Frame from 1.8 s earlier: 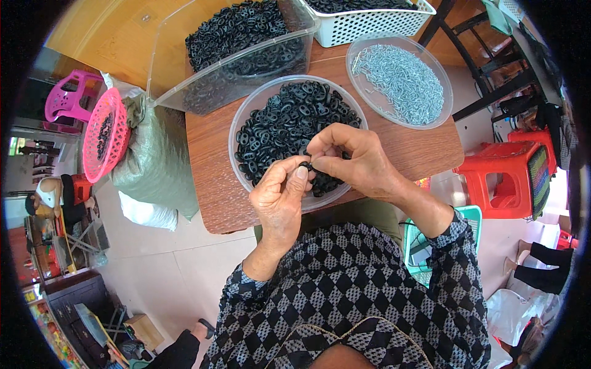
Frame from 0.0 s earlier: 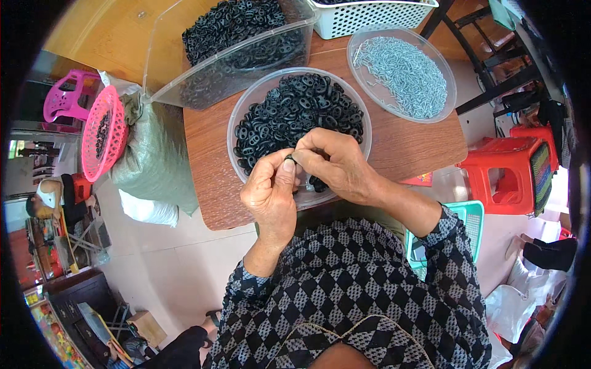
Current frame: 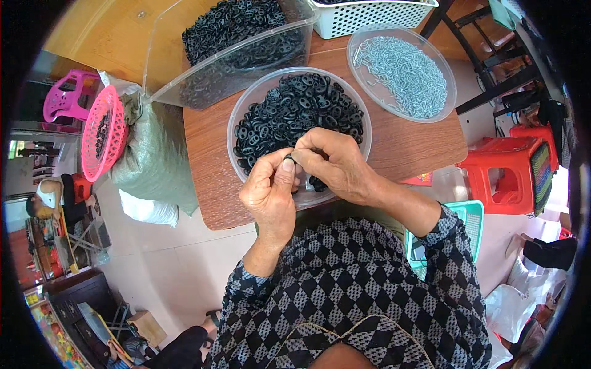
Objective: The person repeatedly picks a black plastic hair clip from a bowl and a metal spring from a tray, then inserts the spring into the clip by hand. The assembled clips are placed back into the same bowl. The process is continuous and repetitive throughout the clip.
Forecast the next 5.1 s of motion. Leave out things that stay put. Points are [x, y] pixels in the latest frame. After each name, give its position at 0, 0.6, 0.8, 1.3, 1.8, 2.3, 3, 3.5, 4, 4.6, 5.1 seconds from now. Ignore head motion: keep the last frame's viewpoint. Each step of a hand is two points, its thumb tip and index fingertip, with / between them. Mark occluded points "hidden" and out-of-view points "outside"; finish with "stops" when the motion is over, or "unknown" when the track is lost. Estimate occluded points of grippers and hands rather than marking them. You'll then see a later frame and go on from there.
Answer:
black plastic clip insert: [289, 159] [264, 149] [259, 153] [263, 155] [272, 156] [286, 157] [290, 157] [288, 157] [290, 155] [293, 155] [295, 155]
small metal spring: hidden [271, 146] [264, 149] [267, 151] [276, 152] [288, 152] [291, 153] hidden hidden hidden hidden
left hand: [291, 159]/[293, 154] [266, 150]/[264, 138] [258, 154]/[257, 141] [263, 156]/[262, 145] [271, 156]/[269, 141] [285, 157]/[282, 143] [290, 157]/[282, 142] [288, 157]/[280, 142] [291, 156]/[283, 135] [293, 156]/[288, 139] [289, 153]/[286, 136]
right hand: [299, 157]/[306, 160] [311, 134]/[311, 128] [312, 154]/[303, 151] [297, 166]/[299, 161] [300, 144]/[298, 145] [305, 134]/[297, 136] [300, 140]/[294, 137] [300, 148]/[293, 142] [300, 145]/[295, 146] [305, 152]/[303, 149] [305, 159]/[303, 140]

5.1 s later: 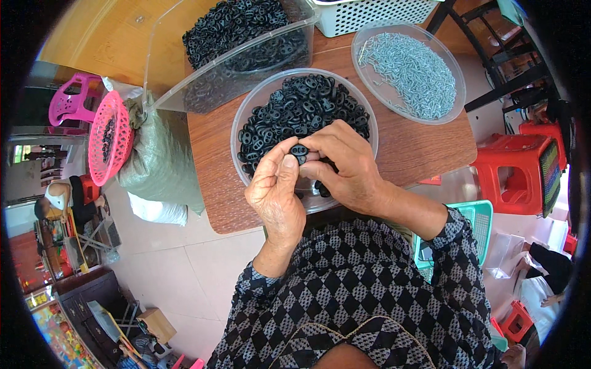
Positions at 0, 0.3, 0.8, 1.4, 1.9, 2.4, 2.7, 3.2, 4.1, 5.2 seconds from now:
black plastic clip shell: [298, 150] [303, 152] [304, 156] [304, 161] [304, 160] [307, 164] [310, 165] [306, 161] hidden hidden
left hand: [293, 158]/[291, 141] [299, 165]/[291, 142] [303, 166]/[295, 143] [303, 172]/[294, 150] [303, 172]/[293, 147] [310, 176]/[295, 152] [306, 171]/[295, 152] [301, 173]/[290, 150] [295, 153]/[288, 135] [307, 156]/[303, 142]
right hand: [310, 164]/[308, 145] [313, 165]/[311, 147] [315, 166]/[313, 149] [312, 174]/[314, 156] [310, 176]/[314, 153] [312, 175]/[316, 154] [317, 176]/[317, 155] [312, 176]/[314, 150] [344, 98]/[348, 98] [394, 58]/[389, 53]

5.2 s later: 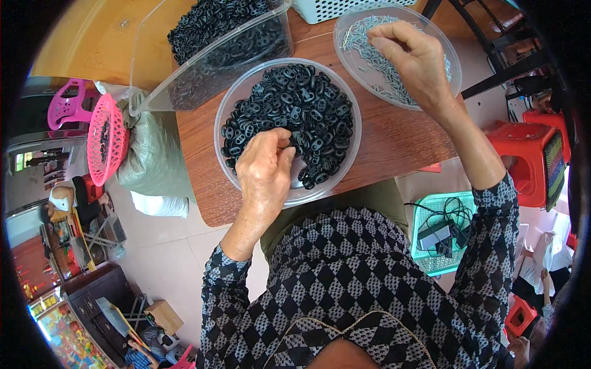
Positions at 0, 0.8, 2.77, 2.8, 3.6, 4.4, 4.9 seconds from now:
black plastic clip insert: hidden [291, 142] [289, 137] [288, 137] [286, 150] [286, 152] [288, 154]
left hand: [291, 148]/[285, 134] [291, 144]/[290, 134] [288, 139]/[289, 136] [288, 140]/[288, 136] [283, 150]/[286, 145] [286, 153]/[289, 148] [287, 156]/[289, 151]
right hand: [377, 40]/[373, 35] [380, 84]/[376, 76] [308, 156]/[314, 149] [307, 157]/[313, 150] [301, 147]/[303, 146] [302, 150]/[305, 149] [297, 155]/[303, 153]

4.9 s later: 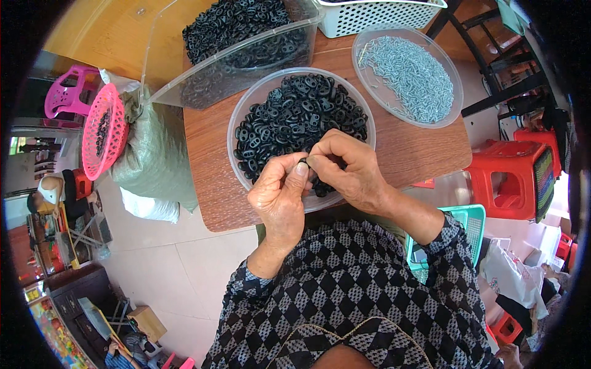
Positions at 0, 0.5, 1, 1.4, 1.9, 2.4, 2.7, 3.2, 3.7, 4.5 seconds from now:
black plastic clip insert: [304, 161] [291, 155] [272, 158] [275, 158] [277, 156] [282, 152] [282, 153] [285, 154] [296, 158] [299, 160]
small metal spring: [303, 155] [296, 154] [277, 155] [281, 155] [282, 152] [287, 148] [288, 149] [290, 149] [299, 154] [302, 155]
black plastic clip shell: hidden hidden hidden hidden [296, 156] [293, 162] [297, 163] [298, 164] [306, 146] [305, 145]
left hand: [303, 163]/[305, 159] [291, 157]/[291, 143] [272, 160]/[270, 150] [274, 159]/[274, 149] [276, 157]/[276, 150] [282, 155]/[279, 146] [281, 156]/[277, 148] [283, 154]/[283, 148] [290, 160]/[289, 151] [296, 161]/[290, 151]
right hand: [313, 163]/[318, 161] [315, 152]/[315, 151] [320, 152]/[314, 151] [310, 166]/[311, 160] [308, 165]/[313, 158] [307, 174]/[302, 158] [301, 171]/[301, 153] [306, 169]/[309, 158] [316, 145]/[311, 141] [314, 142]/[310, 138]

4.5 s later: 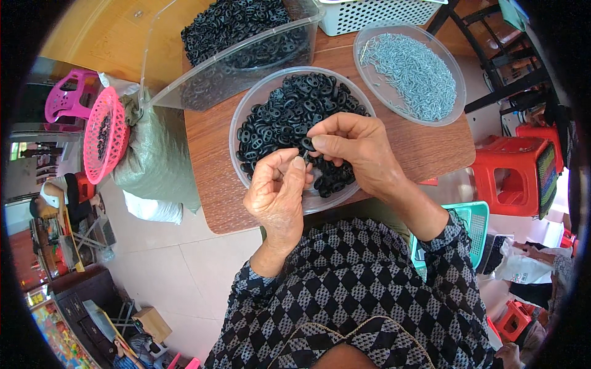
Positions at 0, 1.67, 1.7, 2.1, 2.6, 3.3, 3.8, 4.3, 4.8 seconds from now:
black plastic clip shell: [308, 144] [310, 154] [310, 154] [313, 150] [314, 157] [311, 160] [316, 156] hidden hidden
left hand: [299, 161]/[293, 150] [308, 159]/[304, 142] [308, 160]/[305, 142] [304, 155]/[302, 138] [308, 166]/[303, 148] [305, 170]/[301, 151] [308, 160]/[306, 144] [296, 176]/[292, 167] [311, 170]/[316, 157]
right hand: [318, 141]/[314, 138] [320, 161]/[318, 149] [319, 162]/[318, 148] [320, 167]/[321, 145] [320, 172]/[324, 151] [317, 173]/[322, 151] [323, 167]/[328, 151] outside [388, 29]/[387, 27]

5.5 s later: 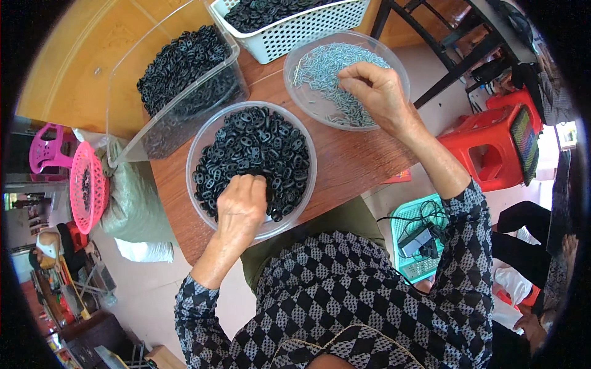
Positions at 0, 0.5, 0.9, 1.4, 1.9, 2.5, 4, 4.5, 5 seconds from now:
black plastic clip insert: hidden hidden hidden [263, 191] [268, 196] [269, 196] [267, 190] [235, 181] [247, 182]
left hand: [258, 193]/[260, 181] [256, 191]/[248, 173] [265, 190]/[261, 177] [264, 191]/[264, 181] [269, 197]/[269, 186] [268, 197]/[268, 186] [266, 190]/[267, 183] [236, 182]/[235, 177] [249, 181]/[242, 178]
right hand: [345, 82]/[343, 78] [277, 183]/[275, 178] [267, 182]/[272, 184] [332, 90]/[329, 88] [325, 96]/[328, 96] [323, 89]/[330, 90] [327, 85]/[324, 82] [278, 154]/[274, 146] [254, 182]/[253, 173]

